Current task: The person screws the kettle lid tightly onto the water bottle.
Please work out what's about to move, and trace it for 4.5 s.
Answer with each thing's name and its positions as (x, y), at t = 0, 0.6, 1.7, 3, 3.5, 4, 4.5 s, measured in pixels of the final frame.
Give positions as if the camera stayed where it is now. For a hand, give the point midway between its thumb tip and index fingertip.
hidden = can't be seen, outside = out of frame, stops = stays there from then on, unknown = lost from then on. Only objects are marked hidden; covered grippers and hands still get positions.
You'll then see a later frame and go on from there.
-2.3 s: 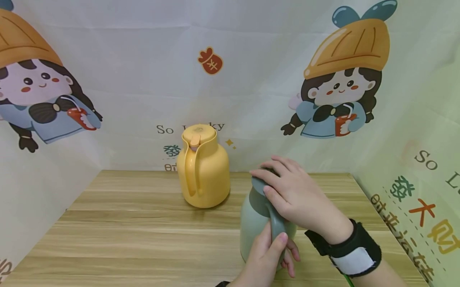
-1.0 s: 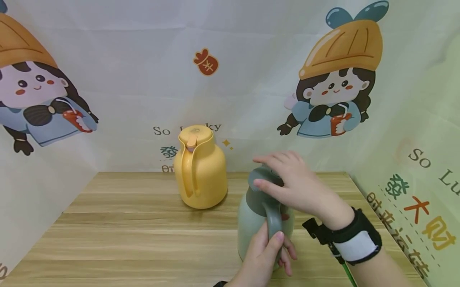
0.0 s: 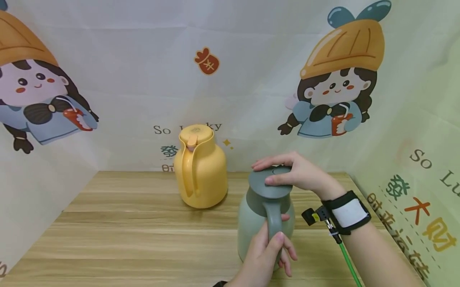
left hand: (276, 217) (276, 217) (276, 217) (277, 217) (277, 219) (277, 226) (277, 230)

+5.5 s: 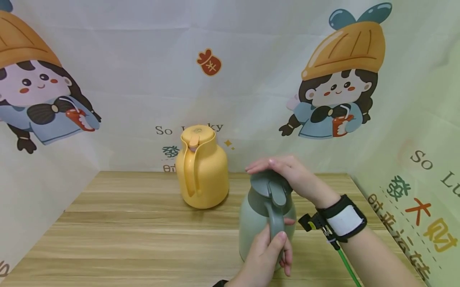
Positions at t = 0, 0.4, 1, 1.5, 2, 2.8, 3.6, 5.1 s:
green thermos jug: (267, 223) (267, 223) (267, 222) (268, 221) (268, 221) (269, 221) (268, 221) (194, 207)
gray-green jug lid: (271, 183) (271, 183) (271, 182) (271, 182) (272, 181) (272, 181) (271, 182) (188, 165)
right hand: (252, 166) (250, 170) (251, 168) (253, 166) (277, 159) (278, 218) (269, 226) (202, 211)

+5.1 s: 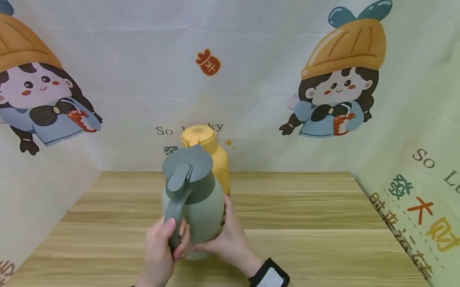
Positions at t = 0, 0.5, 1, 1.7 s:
green thermos jug: (193, 207) (187, 220) (183, 224) (179, 224)
gray-green jug lid: (188, 165) (180, 178) (176, 181) (169, 181)
left hand: (176, 222) (167, 229) (164, 230) (158, 229)
right hand: (202, 211) (195, 219) (193, 222) (192, 221)

